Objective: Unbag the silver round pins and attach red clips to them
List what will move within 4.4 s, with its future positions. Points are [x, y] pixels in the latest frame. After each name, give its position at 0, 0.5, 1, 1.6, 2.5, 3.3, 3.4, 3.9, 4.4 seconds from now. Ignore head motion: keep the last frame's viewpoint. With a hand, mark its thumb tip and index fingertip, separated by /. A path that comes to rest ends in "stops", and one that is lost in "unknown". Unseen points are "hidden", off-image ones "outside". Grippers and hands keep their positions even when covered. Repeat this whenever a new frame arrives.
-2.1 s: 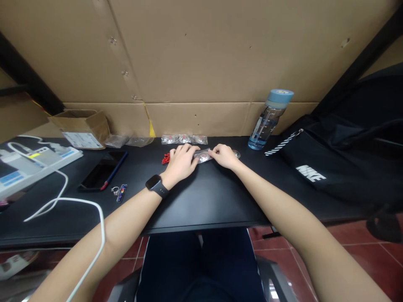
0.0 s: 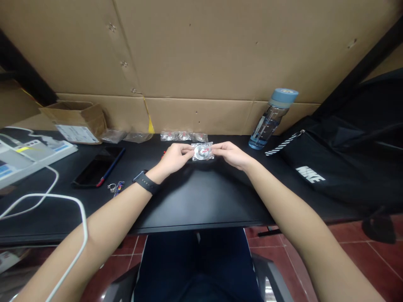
small clear bag with silver pins: [203, 152] [202, 154] [203, 152] [203, 152] [216, 136] stops
silver round pin: [236, 153] [236, 153] [236, 153] [236, 153] [236, 153] [235, 153] [234, 153] [234, 152] [211, 160]
left hand: [198, 152]/[199, 151] [199, 154]/[201, 154] [202, 154]/[197, 155] [201, 155]/[198, 155] [198, 162]/[200, 162] [195, 159]/[196, 159] [191, 154]/[192, 154] [164, 148]/[170, 148] [167, 150]/[173, 153]
right hand: [209, 152]/[203, 151] [208, 154]/[207, 152] [209, 153]/[209, 149] [206, 157]/[204, 154] [220, 143]/[219, 136] [235, 158]/[229, 149] [235, 158]/[230, 149] [236, 155]/[230, 147] [213, 165]/[205, 156]

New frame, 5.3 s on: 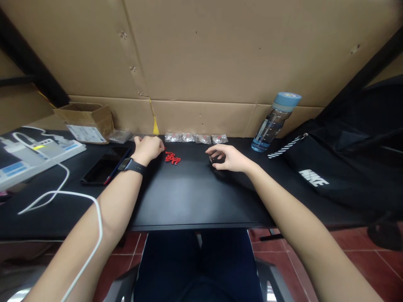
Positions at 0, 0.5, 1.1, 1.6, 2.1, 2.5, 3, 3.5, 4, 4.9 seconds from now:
silver round pin: [215, 159] [210, 150] [207, 151] [207, 151] [206, 152] [204, 153] [202, 155] [202, 156] [205, 150] [206, 153]
small red clip: hidden [196, 146] [205, 153] [205, 154] [203, 153] stops
left hand: [161, 149]/[161, 152] [196, 146]/[197, 146] [203, 153]/[204, 155] [204, 153]/[205, 153] [204, 152]/[204, 155] [203, 153]/[203, 155] [201, 154]/[202, 155] [201, 156]/[203, 158] [203, 156]/[204, 149] [205, 159]/[207, 146]
right hand: [215, 165]/[207, 154] [212, 157]/[212, 143] [209, 160]/[208, 144] [208, 161]/[208, 145] [207, 162]/[207, 145] [204, 163]/[205, 147] [204, 164]/[201, 150] [203, 164]/[202, 150] [206, 155]/[207, 144] [208, 152]/[208, 154]

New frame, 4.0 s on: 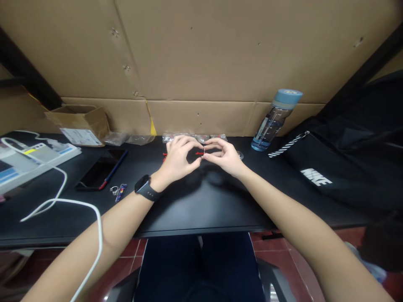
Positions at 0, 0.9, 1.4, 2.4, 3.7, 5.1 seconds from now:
silver round pin: [203, 151] [204, 154] [206, 157] [213, 156] [213, 156] hidden
silver round pin: [241, 154] [241, 154] [241, 154] [241, 154] [237, 155] [209, 151]
small red clip: [199, 154] [199, 155] [201, 158] [213, 151] [213, 151] hidden
small red clip: hidden hidden hidden hidden [167, 148] [204, 153]
left hand: [201, 158]/[203, 150] [204, 161]/[205, 147] [205, 165]/[206, 152] [200, 169]/[202, 165] [166, 148]/[166, 149] [203, 152]/[203, 152]
right hand: [204, 157]/[205, 144] [206, 153]/[206, 155] [205, 158]/[206, 161] [234, 140]/[229, 137] [241, 160]/[233, 152] [207, 164]/[205, 143]

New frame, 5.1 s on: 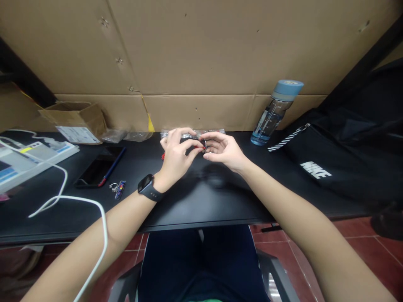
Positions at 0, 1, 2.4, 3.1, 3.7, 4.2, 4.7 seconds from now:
silver round pin: [205, 145] [203, 146] [204, 151] [201, 153] [204, 164] [208, 164] [210, 166]
small red clip: [203, 148] [200, 148] [198, 152] [206, 152] [206, 159] hidden hidden
left hand: [201, 147]/[201, 147] [200, 147]/[200, 148] [204, 158]/[204, 144] [201, 160]/[200, 147] [203, 167]/[207, 164] [206, 168]/[215, 162] [209, 165]/[205, 168]
right hand: [205, 159]/[203, 138] [202, 156]/[202, 138] [204, 152]/[204, 154] [210, 152]/[210, 154] [209, 158]/[209, 160] [218, 150]/[208, 149] [218, 150]/[213, 152]

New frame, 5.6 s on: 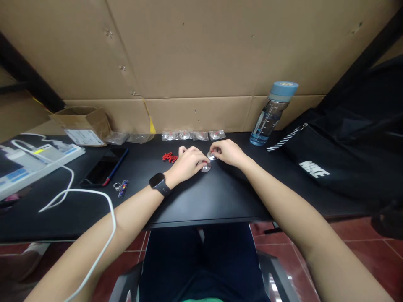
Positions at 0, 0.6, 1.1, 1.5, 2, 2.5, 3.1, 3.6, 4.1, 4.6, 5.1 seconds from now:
silver round pin: [212, 156] [208, 149] [202, 148] [200, 150] [202, 148] [203, 156] [201, 156] [202, 155] [201, 155] [210, 145] [219, 145]
silver round pin: [206, 168] [200, 153] [201, 148] [198, 151] [200, 148] [201, 156] [201, 156] [201, 155] [200, 155] [209, 145] [218, 145]
small red clip: [213, 152] [210, 145] [205, 147] [202, 151] [204, 148] [205, 156] [206, 154] [206, 154] [205, 153] [215, 144] [223, 142]
small red clip: [205, 164] [198, 151] [197, 149] [196, 149] [197, 148] [197, 155] [196, 153] [198, 155] [196, 155] [206, 145] [215, 146]
small clear plastic bag: [140, 138] [140, 138] [140, 138] [140, 138] [140, 138] [140, 138] [140, 138] [140, 138] [138, 139] [184, 135] [200, 153]
left hand: [208, 162]/[210, 165] [197, 150]/[197, 152] [199, 147]/[196, 147] [200, 147]/[197, 147] [202, 157]/[203, 143] [203, 163]/[203, 150] [203, 161]/[201, 151] [196, 152]/[194, 141] [162, 144]/[160, 142] [184, 143]/[190, 141] [204, 170]/[214, 158]
right hand: [214, 153]/[212, 153] [209, 145]/[211, 145] [203, 147]/[206, 147] [200, 151]/[204, 151] [202, 148]/[207, 147] [202, 157]/[206, 154] [203, 163]/[199, 153] [202, 163]/[202, 153] [202, 162]/[201, 153] [211, 152]/[209, 142] [222, 152]/[215, 141]

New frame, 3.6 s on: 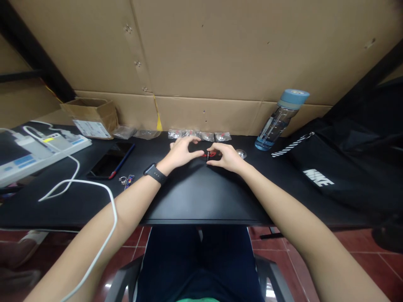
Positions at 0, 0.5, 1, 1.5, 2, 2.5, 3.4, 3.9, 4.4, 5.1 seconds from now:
silver round pin: [208, 155] [207, 155] [217, 146] [226, 146] [225, 153] [220, 159] [219, 162] [221, 165] [223, 165] [219, 166]
silver round pin: [207, 155] [207, 155] [216, 146] [225, 146] [223, 153] [219, 160] [218, 163] [220, 166] [222, 167] [218, 168]
small red clip: [213, 154] [212, 154] [222, 145] [230, 144] [228, 151] [224, 157] [222, 160] [223, 162] [225, 163] hidden
small red clip: [205, 155] [203, 155] [213, 146] [222, 148] hidden hidden hidden [217, 161] [219, 162] [214, 162]
small clear plastic bag: [147, 134] [145, 134] [196, 134] [210, 153] [211, 156] [209, 155] [210, 158] [211, 159] [212, 160] [209, 161]
left hand: [203, 152]/[201, 141] [169, 141]/[166, 139] [192, 142]/[198, 140] [209, 171]/[220, 159] [212, 170]/[219, 158] [210, 172]/[216, 167] [209, 175]/[219, 172] [206, 177]/[218, 174] [203, 180]/[218, 175] [205, 181]/[217, 178]
right hand: [207, 163]/[208, 153] [207, 163]/[207, 153] [218, 153]/[216, 143] [228, 154]/[222, 143] [228, 159]/[221, 151] [224, 166]/[218, 160] [220, 169]/[217, 160] [221, 170]/[221, 165] [225, 170]/[223, 167] [219, 173]/[220, 167]

